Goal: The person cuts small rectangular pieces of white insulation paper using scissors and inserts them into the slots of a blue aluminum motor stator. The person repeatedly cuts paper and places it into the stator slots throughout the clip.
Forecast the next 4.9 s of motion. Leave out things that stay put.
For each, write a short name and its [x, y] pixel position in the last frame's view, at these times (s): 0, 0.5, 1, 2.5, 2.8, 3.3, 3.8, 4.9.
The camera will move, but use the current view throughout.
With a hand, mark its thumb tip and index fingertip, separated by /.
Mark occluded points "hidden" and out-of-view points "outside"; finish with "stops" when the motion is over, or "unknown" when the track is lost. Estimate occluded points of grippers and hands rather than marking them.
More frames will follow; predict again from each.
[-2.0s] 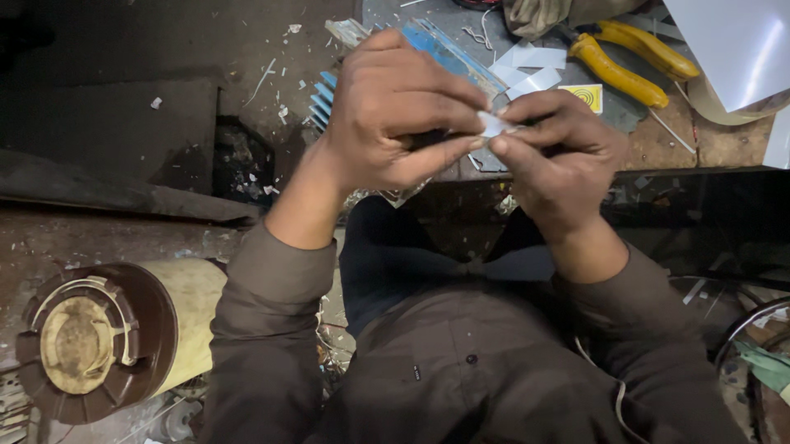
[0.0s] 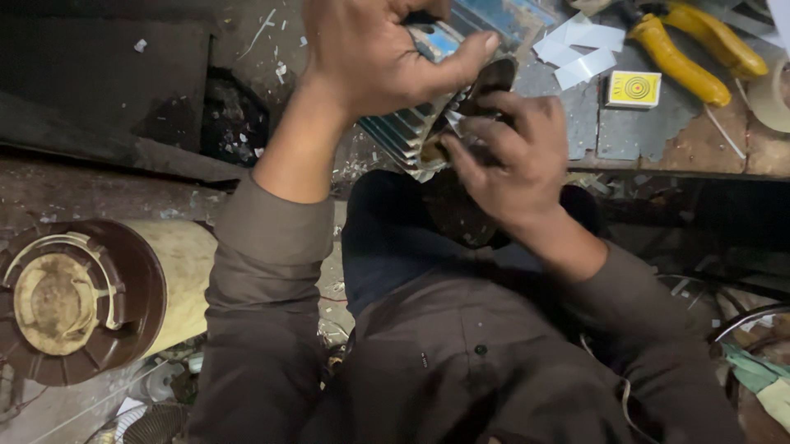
blue finned motor stator: hidden hidden hidden [452, 53] [452, 53] [476, 51] [468, 57] [459, 62]
small white insulation paper piece: [585, 68] [585, 68] [585, 68] [560, 125] [550, 114] [510, 135] [485, 149] hidden
right hand: [458, 139]/[471, 126] [459, 125]/[478, 118] [562, 104]/[577, 83] [547, 152]/[572, 128] [541, 135]/[564, 134] [454, 152]/[468, 154] [453, 126]/[476, 140] [450, 149]/[467, 135]

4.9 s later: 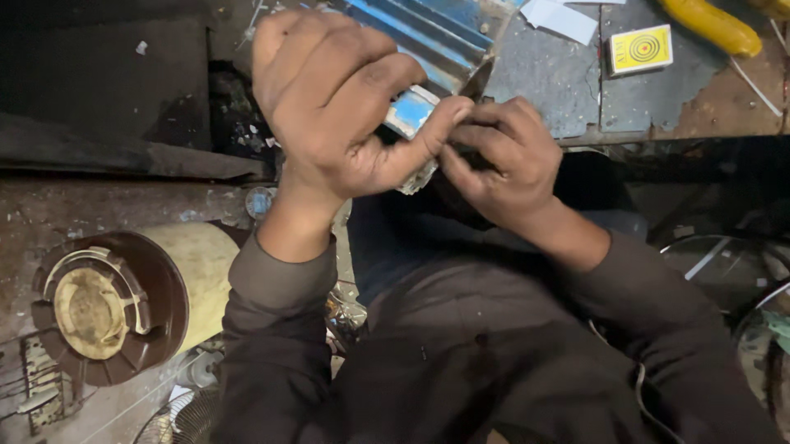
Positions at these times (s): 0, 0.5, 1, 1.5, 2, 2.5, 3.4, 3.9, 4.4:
blue finned motor stator: [420, 62] [414, 64] [424, 67] [418, 36] [418, 36] [418, 36] [441, 68] [422, 74] [413, 79]
small white insulation paper piece: [567, 22] [567, 22] [536, 49] [568, 135] [563, 130] [563, 87] [469, 134] hidden hidden
left hand: [459, 101]/[407, 74] [463, 101]/[411, 73] [489, 75]/[446, 45] [496, 113]/[545, 105] [507, 142]/[520, 114] [514, 109]/[488, 47] [427, 114]/[375, 120] [437, 115]/[377, 121] [429, 113]/[371, 118]
right hand: [438, 142]/[454, 127] [444, 121]/[465, 120] [530, 122]/[557, 74] [587, 124]/[575, 112] [539, 143]/[563, 121] [558, 108]/[572, 114] [471, 139]/[489, 143] [462, 133]/[477, 133] [476, 145]/[482, 136]

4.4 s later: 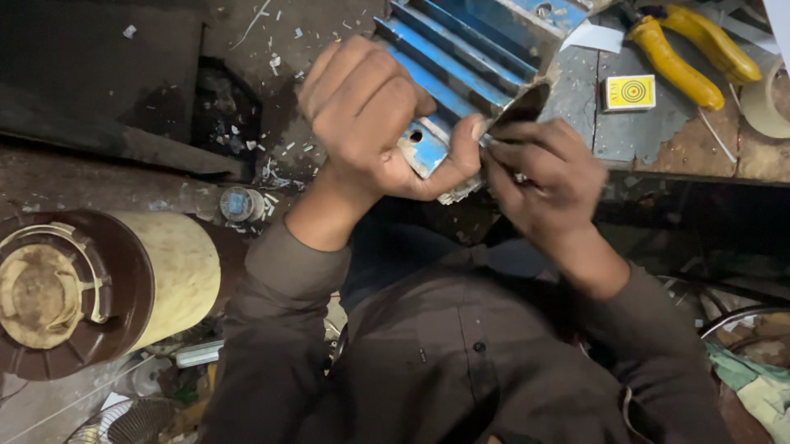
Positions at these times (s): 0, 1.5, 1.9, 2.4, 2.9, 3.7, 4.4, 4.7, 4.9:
blue finned motor stator: [467, 76] [473, 61] [470, 38] [492, 36] [492, 36] [458, 37] [459, 36] [457, 40] [457, 32]
small white insulation paper piece: [596, 38] [570, 89] [605, 127] [587, 197] [564, 169] [473, 125] [487, 139] [477, 131] [471, 125]
left hand: [472, 112]/[411, 112] [462, 109]/[407, 111] [491, 124]/[431, 114] [551, 172]/[560, 157] [528, 182]/[527, 168] [446, 90]/[411, 90] [458, 95]/[419, 96] [459, 104]/[424, 98] [465, 105]/[429, 99]
right hand: [488, 156]/[496, 146] [534, 137]/[563, 106] [603, 121]/[614, 113] [583, 193]/[581, 171] [540, 186]/[559, 175] [475, 138]/[492, 144] [465, 115]/[479, 127] [463, 143]/[485, 126] [467, 139]/[482, 133]

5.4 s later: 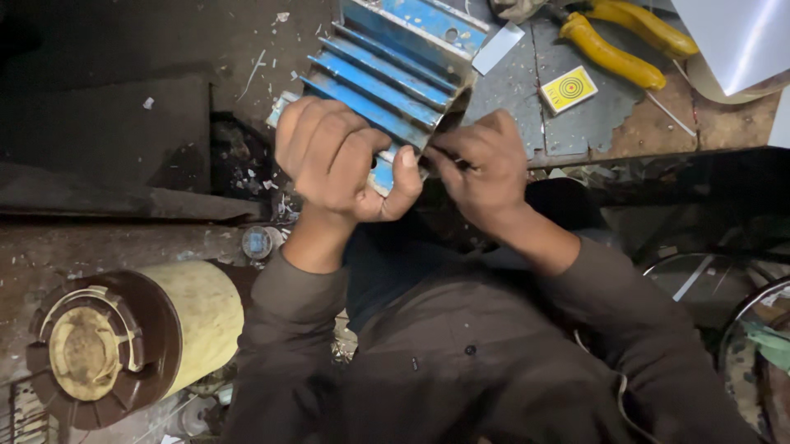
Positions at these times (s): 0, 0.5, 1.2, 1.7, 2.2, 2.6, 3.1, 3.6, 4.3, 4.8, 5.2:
blue finned motor stator: [389, 76] [390, 76] [442, 57] [431, 62] stops
small white paper piece with folded edge: [497, 48] [497, 48] [502, 157] [512, 174] [443, 211] [469, 205] [454, 181] [457, 172] [467, 165] [447, 142] [447, 136]
long white insulation paper strip: [737, 39] [737, 39] [737, 39] [737, 39] [737, 39] [784, 41] [601, 107] [585, 124] [601, 119] [581, 98] [588, 86]
left hand: [410, 143]/[380, 139] [413, 143]/[384, 138] [418, 70]/[396, 57] [450, 178]/[444, 151] [436, 193]/[429, 188] [470, 198]/[466, 179] [469, 183]/[473, 169] [477, 173]/[477, 165] [482, 173]/[483, 161] [465, 154]/[465, 136] [461, 148]/[459, 132]
right hand: [429, 152]/[436, 142] [447, 131]/[470, 123] [505, 186]/[498, 167] [548, 187]/[567, 186] [738, 47]/[778, 11] [785, 54]/outside [552, 144]/[546, 142] [542, 155]/[539, 158] [502, 168]/[509, 162] [702, 129]/[712, 125] outside

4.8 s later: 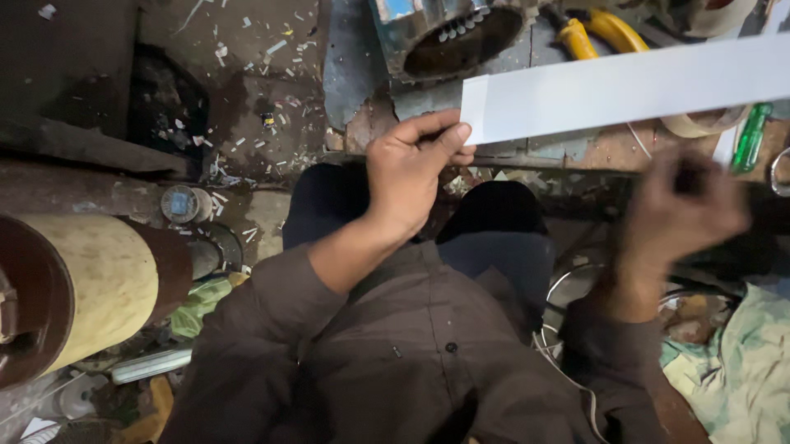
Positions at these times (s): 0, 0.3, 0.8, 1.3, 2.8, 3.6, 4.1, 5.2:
small white paper piece with folded edge: [474, 110] [469, 105] [473, 103] [469, 101] [470, 106] [471, 115] [469, 116] [532, 170]
long white insulation paper strip: [632, 88] [633, 78] [656, 84] [646, 79] [574, 96] [587, 108] [596, 89] [620, 89]
large metal scissors: [781, 170] outside outside outside [470, 169] [470, 163] [470, 163] [608, 148]
left hand: [462, 133]/[462, 115] [457, 126]/[456, 110] [468, 123]/[464, 107] [463, 120]/[461, 103] [460, 128]/[453, 103] [460, 133]/[454, 98] [463, 136]/[454, 95] [445, 82]/[461, 67]
right hand: [670, 151]/[680, 148] [738, 157]/[771, 145] outside [788, 259]/outside [438, 232]/[459, 233] [440, 222]/[459, 228] [446, 221]/[463, 228] [532, 183]/[533, 184]

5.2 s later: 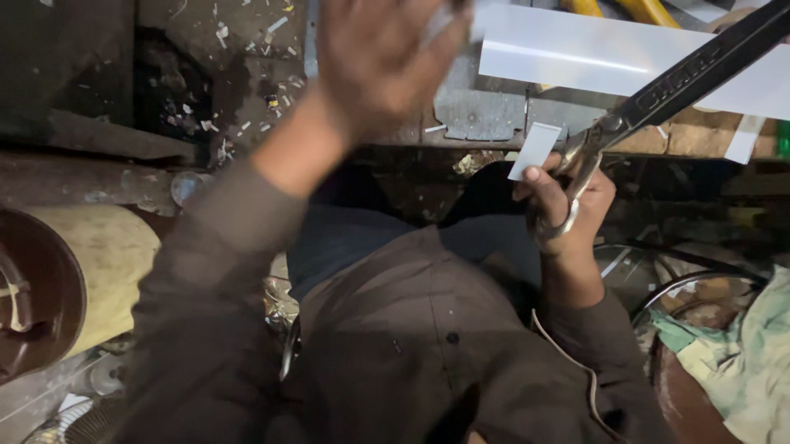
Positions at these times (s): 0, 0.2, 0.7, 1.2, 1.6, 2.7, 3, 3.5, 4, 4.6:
small white paper piece with folded edge: [535, 152] [538, 149] [532, 148] [493, 130] [473, 117] [471, 116] [470, 95] [466, 97] [493, 149] [519, 140]
long white insulation paper strip: [636, 59] [636, 59] [657, 43] [653, 79] [621, 72] [603, 80] [599, 81] [609, 77] [647, 73] [587, 65]
large metal scissors: [611, 127] [613, 124] [612, 122] [576, 98] [499, 213] [487, 154] [482, 154] [489, 139] [571, 114] [578, 137]
small white paper rectangle: [454, 22] [441, 64] [428, 60] [416, 56] stops
left hand: [431, 62]/[447, 44] [431, 74]/[425, 42] [498, 49]/[480, 45] [480, 128]/[479, 113] [462, 109]/[460, 94] [466, 106]/[461, 91] [462, 91]/[457, 69] [457, 91]/[453, 69] [471, 135]/[467, 121] [491, 74]/[482, 64]
right hand: [534, 166]/[536, 167] [536, 167]/[535, 172] [528, 165]/[534, 163] [502, 143]/[502, 144] [466, 231]/[483, 226] [442, 209]/[460, 216] [439, 213]/[459, 219] [446, 206]/[461, 212] [498, 166]/[498, 167] [519, 160]/[523, 156]

